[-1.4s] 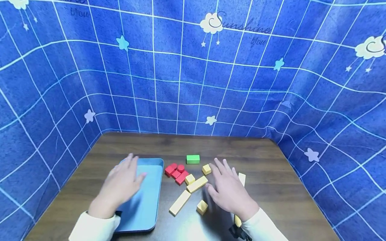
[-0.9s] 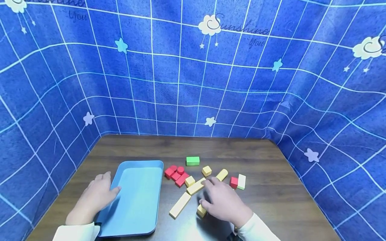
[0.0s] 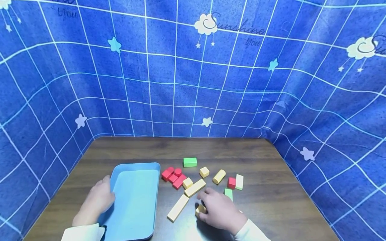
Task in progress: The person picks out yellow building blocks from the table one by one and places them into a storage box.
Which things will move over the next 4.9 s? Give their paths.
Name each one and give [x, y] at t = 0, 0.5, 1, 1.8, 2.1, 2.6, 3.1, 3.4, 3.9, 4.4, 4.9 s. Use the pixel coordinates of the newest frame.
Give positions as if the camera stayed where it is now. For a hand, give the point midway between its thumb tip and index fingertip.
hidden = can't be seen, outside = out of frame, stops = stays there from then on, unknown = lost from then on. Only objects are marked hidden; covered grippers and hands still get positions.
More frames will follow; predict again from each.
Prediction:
small yellow wooden cube: [200, 212] [200, 211] [199, 212] [198, 212] [197, 212] [187, 210] [180, 206] [175, 205] [165, 207] [158, 209] [153, 212]
right hand: [194, 206] [194, 211] [195, 214] [194, 214] [192, 213] [182, 210] [174, 208] [169, 207] [158, 210] [152, 211] [146, 214]

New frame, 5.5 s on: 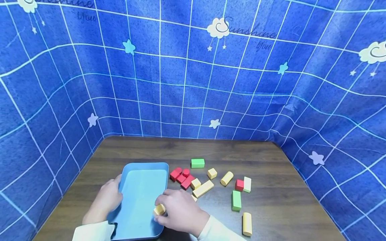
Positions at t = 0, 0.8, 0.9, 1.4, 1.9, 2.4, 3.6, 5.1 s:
small yellow wooden cube: [159, 210] [156, 210] [156, 211] [155, 211] [153, 212] [151, 213] [151, 214] [153, 216]
right hand: [152, 213] [149, 214] [149, 215] [148, 215] [146, 215] [145, 216] [145, 218] [157, 202]

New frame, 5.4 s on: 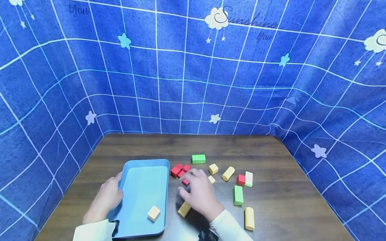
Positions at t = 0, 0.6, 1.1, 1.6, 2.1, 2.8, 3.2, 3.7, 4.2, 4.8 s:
right hand: [176, 184] [190, 177] [194, 176] [195, 177] stops

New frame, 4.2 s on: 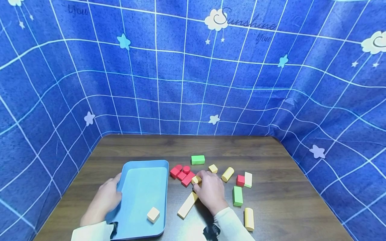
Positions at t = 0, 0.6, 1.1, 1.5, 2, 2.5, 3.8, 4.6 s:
small yellow wooden cube: [196, 180] [197, 180] [197, 179] [196, 179] [195, 177] [192, 176] [176, 183] [168, 189]
right hand: [192, 180] [193, 180] [193, 180] [192, 178] [190, 176] [187, 174] [171, 182] [162, 190]

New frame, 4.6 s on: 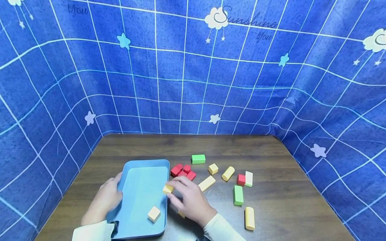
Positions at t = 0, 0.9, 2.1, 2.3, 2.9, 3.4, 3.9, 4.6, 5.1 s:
small yellow wooden cube: [168, 189] [164, 192] [160, 197] [160, 198] [154, 199] [153, 197] [154, 197] stops
right hand: [163, 190] [160, 194] [156, 200] [156, 200] [151, 203] [151, 202] [152, 201] [153, 203] [153, 204]

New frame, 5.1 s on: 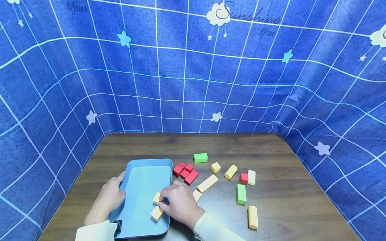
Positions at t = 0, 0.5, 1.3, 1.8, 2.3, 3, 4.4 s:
right hand: [155, 203] [156, 203] [158, 202] [162, 195] unknown

